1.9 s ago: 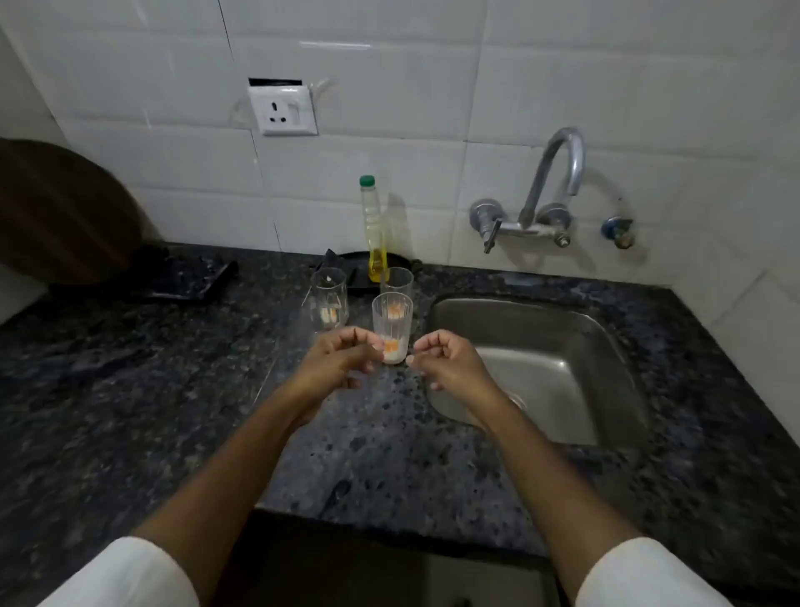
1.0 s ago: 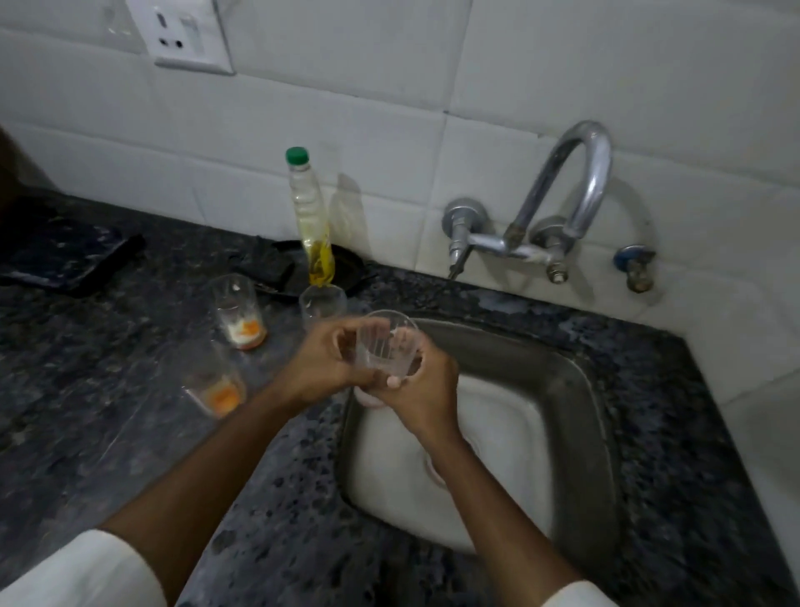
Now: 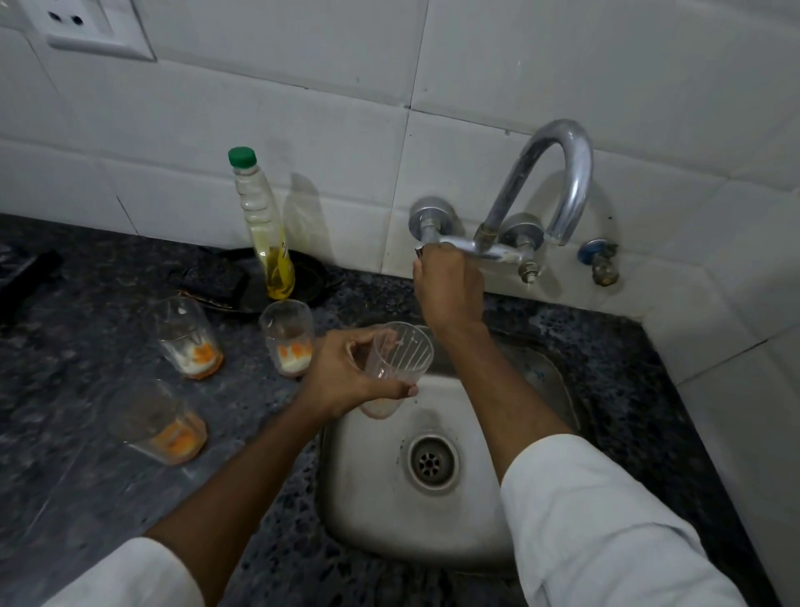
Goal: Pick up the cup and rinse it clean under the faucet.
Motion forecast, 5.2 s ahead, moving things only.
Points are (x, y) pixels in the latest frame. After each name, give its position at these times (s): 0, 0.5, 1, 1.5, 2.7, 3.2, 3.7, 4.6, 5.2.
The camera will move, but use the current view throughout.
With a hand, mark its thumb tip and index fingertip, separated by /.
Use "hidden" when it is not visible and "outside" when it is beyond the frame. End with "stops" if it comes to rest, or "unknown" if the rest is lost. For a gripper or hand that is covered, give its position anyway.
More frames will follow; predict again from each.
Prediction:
ribbed clear glass cup: (394, 368) (493, 365) (470, 363) (494, 365) (487, 376) (500, 382) (483, 376) (500, 390) (487, 396)
left hand: (413, 390)/(408, 335) (493, 369)/(488, 351) (442, 360)/(467, 359) (464, 356)/(478, 359) (448, 350)/(477, 371) (521, 402)/(497, 355) (445, 369)/(478, 376) (510, 436)/(496, 368) (489, 411)/(483, 373)
right hand: (428, 259)/(432, 251) (474, 371)/(477, 393) (493, 341)/(472, 357) (475, 365)/(464, 368) (479, 397)/(468, 392) (501, 399)/(496, 400) (464, 379)/(465, 371) (483, 389)/(479, 401) (477, 403)/(474, 394)

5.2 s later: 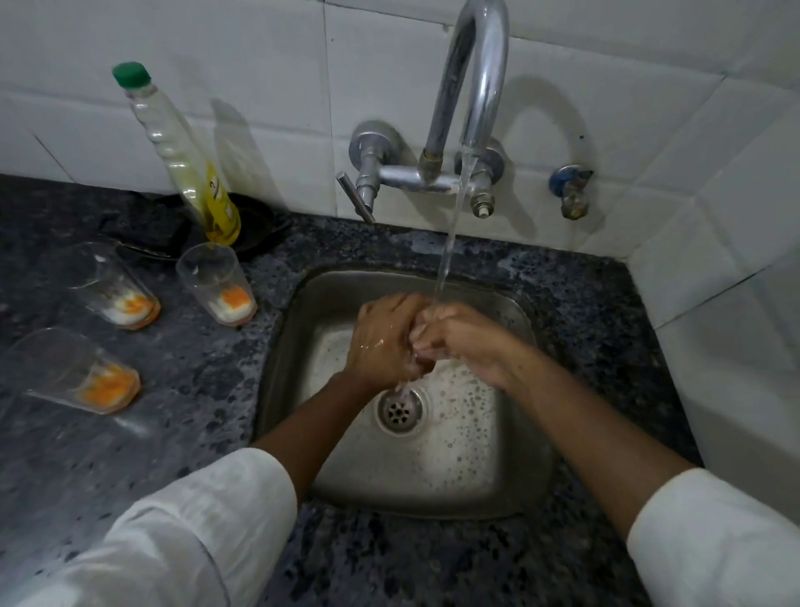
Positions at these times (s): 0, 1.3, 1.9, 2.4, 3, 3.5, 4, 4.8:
ribbed clear glass cup: (422, 340) (410, 341) (426, 330) (407, 344) (416, 348) (418, 327) (417, 313) (422, 310)
left hand: (431, 357)/(428, 318) (426, 379)/(432, 349) (451, 342)/(424, 296) (385, 335)/(393, 332) (444, 368)/(446, 332) (441, 329)/(425, 321) (442, 338)/(422, 303) (444, 325)/(426, 298)
right hand: (412, 348)/(406, 339) (395, 340)/(399, 334) (445, 339)/(436, 336) (431, 325)/(422, 340) (428, 310)/(423, 335) (428, 309)/(419, 321) (439, 318)/(424, 325) (434, 311)/(426, 322)

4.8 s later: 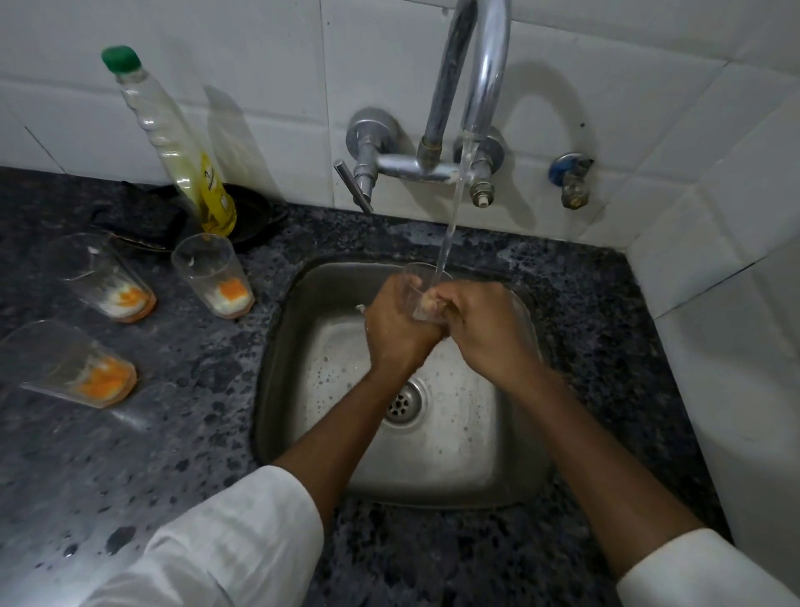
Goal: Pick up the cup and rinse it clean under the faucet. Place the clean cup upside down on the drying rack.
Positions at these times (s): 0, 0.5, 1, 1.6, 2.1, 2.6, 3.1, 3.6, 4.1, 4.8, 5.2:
ribbed clear glass cup: (422, 300) (418, 320) (413, 323) (415, 324) (428, 336) (405, 309) (318, 321) (333, 318) (348, 341) outside outside
left hand: (444, 315)/(426, 288) (446, 342)/(439, 302) (436, 355)/(432, 316) (440, 346)/(434, 312) (416, 362)/(416, 310) (431, 340)/(411, 286) (339, 332)/(307, 277) (358, 330)/(327, 271) (237, 330)/(237, 299) outside outside
right hand: (434, 301)/(426, 312) (430, 292)/(434, 308) (430, 297)/(436, 315) (437, 301)/(435, 316) (460, 329)/(452, 331) (427, 353)/(419, 356) (360, 159)/(363, 200) (307, 368)/(321, 305) (301, 376)/(339, 334) outside outside

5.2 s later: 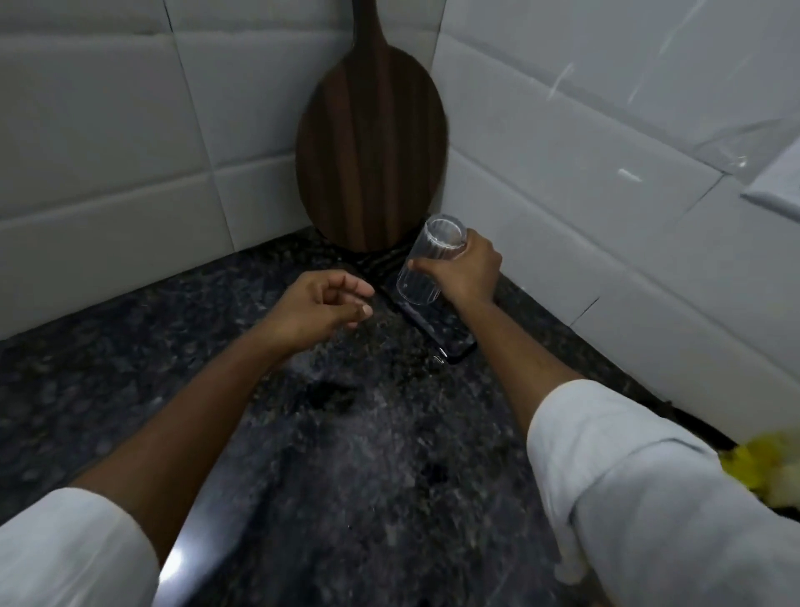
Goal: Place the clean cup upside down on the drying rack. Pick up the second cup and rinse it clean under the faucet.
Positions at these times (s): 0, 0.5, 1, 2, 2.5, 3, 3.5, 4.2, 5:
left hand: (368, 308)/(370, 297) (383, 293)/(385, 283) (512, 337)/(513, 321) outside outside outside outside outside outside
right hand: (408, 260)/(444, 242) (398, 265)/(429, 243) (549, 323)/(560, 322) outside outside outside outside outside outside

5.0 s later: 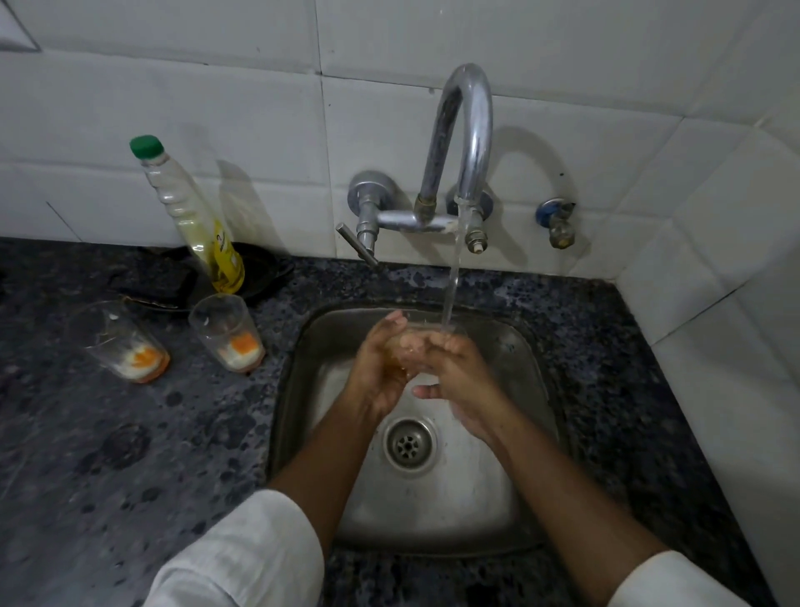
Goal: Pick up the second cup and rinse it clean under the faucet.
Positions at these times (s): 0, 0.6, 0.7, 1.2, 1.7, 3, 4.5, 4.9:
wide clear glass cup: (415, 350) (427, 352) (415, 345) (424, 362) (423, 350) (427, 371) (414, 391) (425, 356)
left hand: (409, 320)/(422, 325) (412, 324)/(437, 351) (406, 330)/(437, 344) (422, 345)/(421, 347) (457, 366)/(430, 328) (405, 332)/(423, 344) (439, 417)/(430, 372) (454, 372)/(426, 336)
right hand: (406, 347)/(393, 348) (421, 376)/(411, 374) (409, 350)/(394, 341) (420, 374)/(408, 361) (442, 388)/(438, 371) (414, 383)/(399, 365) (426, 375)/(416, 381) (438, 359)/(422, 363)

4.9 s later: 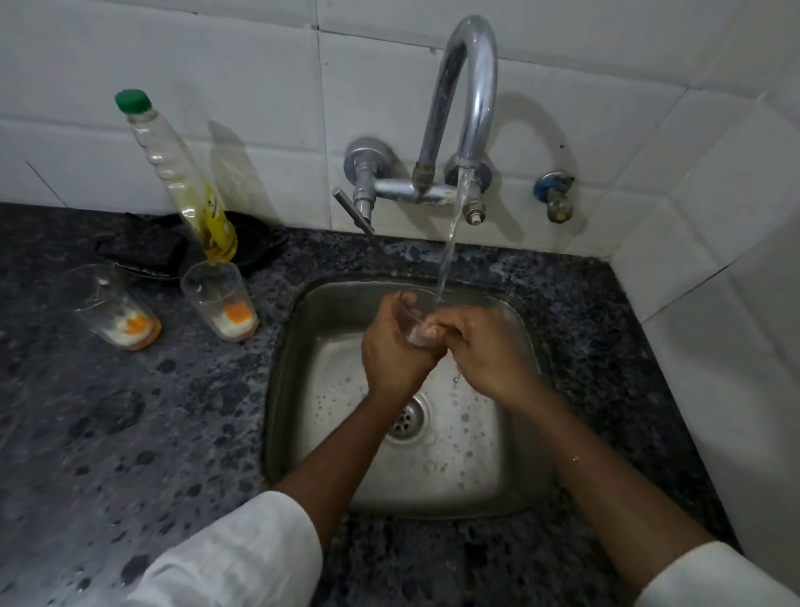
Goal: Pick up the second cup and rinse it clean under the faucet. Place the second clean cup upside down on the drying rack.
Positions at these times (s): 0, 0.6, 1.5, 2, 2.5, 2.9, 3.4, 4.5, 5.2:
wide clear glass cup: (421, 324) (433, 315) (419, 334) (433, 327) (428, 336) (370, 330) (339, 337) outside outside
metal faucet lever handle: (352, 212) (352, 212) (352, 212) (352, 212) (352, 212) (352, 212) (359, 193) (232, 247) hidden
left hand: (449, 342)/(422, 306) (456, 340)/(437, 306) (445, 354)/(442, 311) (438, 345)/(423, 307) (450, 362)/(434, 311) (399, 328)/(383, 307) (421, 211)/(378, 169) outside outside
right hand: (433, 327)/(418, 331) (430, 299)/(434, 316) (423, 302)/(420, 313) (446, 308)/(432, 324) (423, 375)/(422, 366) (331, 355)/(365, 324) (301, 358)/(338, 326) outside outside

